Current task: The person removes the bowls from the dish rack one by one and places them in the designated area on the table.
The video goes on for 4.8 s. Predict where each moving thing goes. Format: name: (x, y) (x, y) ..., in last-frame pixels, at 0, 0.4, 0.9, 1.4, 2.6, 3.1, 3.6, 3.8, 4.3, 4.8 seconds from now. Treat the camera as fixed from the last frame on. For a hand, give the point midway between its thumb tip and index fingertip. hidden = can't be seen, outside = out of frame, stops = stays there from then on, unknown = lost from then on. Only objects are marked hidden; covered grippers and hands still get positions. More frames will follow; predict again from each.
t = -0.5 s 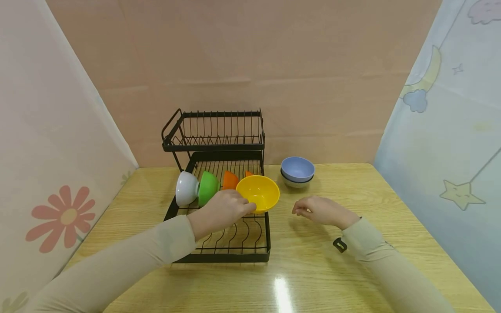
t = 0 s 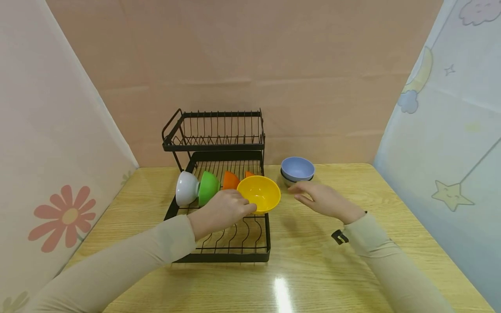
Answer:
yellow bowl: (259, 194) (261, 193) (260, 191) (261, 193) (266, 193) (266, 193) (272, 191) (277, 187) (285, 187) (286, 197)
left hand: (253, 212) (257, 212) (257, 212) (257, 212) (237, 193) (228, 226) stops
right hand: (295, 196) (279, 198) (272, 210) (273, 214) (281, 215) (282, 215) (286, 212) (291, 208) (295, 205) (295, 211)

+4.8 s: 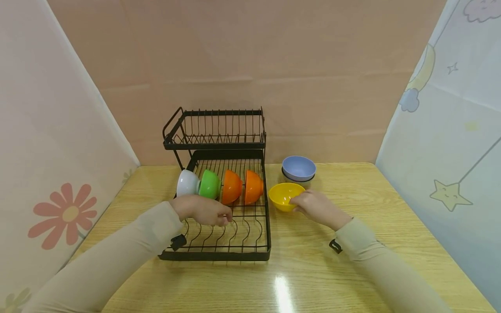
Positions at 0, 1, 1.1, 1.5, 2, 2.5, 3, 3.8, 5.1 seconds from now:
left hand: (232, 227) (232, 230) (232, 230) (232, 230) (232, 228) (232, 228) (232, 228) (244, 183) (256, 180)
right hand: (296, 211) (296, 220) (296, 220) (294, 219) (306, 197) (317, 208) (316, 209) stops

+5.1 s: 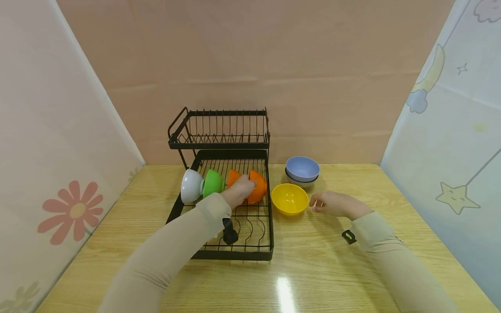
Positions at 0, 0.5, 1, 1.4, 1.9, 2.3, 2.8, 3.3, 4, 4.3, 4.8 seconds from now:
orange bowl: (258, 187) (257, 186) (257, 185) (253, 184) (266, 174) (275, 173) (278, 188) stops
left hand: (260, 180) (259, 182) (257, 178) (252, 174) (267, 171) (275, 190) (271, 209) stops
right hand: (317, 211) (318, 211) (317, 211) (317, 210) (317, 210) (318, 211) (320, 211) (320, 209) (291, 189) (285, 207) (287, 214)

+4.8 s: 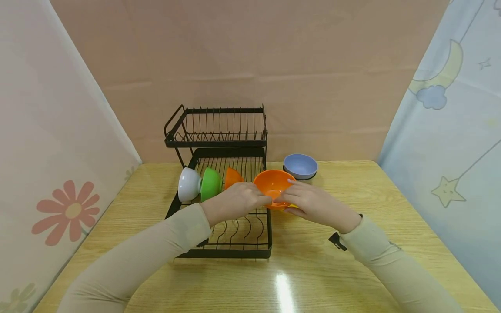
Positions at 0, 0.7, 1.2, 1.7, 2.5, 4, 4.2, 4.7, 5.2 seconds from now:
orange bowl: (275, 189) (276, 191) (277, 191) (279, 189) (279, 190) (291, 192) (290, 194) stops
left hand: (269, 208) (269, 209) (270, 210) (273, 203) (245, 210) (246, 217) stops
right hand: (286, 212) (288, 213) (290, 214) (291, 213) (293, 214) (303, 208) (301, 210) (300, 212) (301, 215)

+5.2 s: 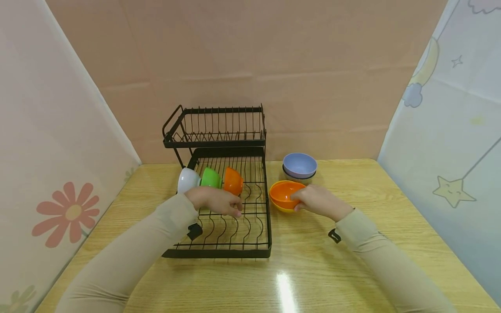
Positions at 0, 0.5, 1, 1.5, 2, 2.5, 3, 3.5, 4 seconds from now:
right hand: (301, 213) (300, 216) (298, 216) (301, 197) (320, 194) (320, 204) stops

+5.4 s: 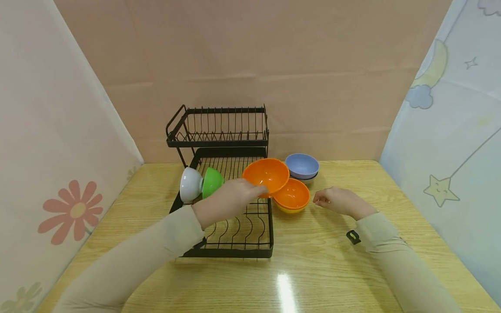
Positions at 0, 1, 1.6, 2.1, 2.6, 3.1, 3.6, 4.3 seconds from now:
orange bowl: (266, 177) (269, 193) (271, 191) (272, 192) (274, 193) stops
left hand: (264, 198) (267, 215) (269, 214) (268, 213) (270, 214) (271, 215) (272, 214) (249, 186)
right hand: (322, 206) (322, 197) (294, 192) (284, 216) (284, 218) (282, 218) (285, 219) (287, 219)

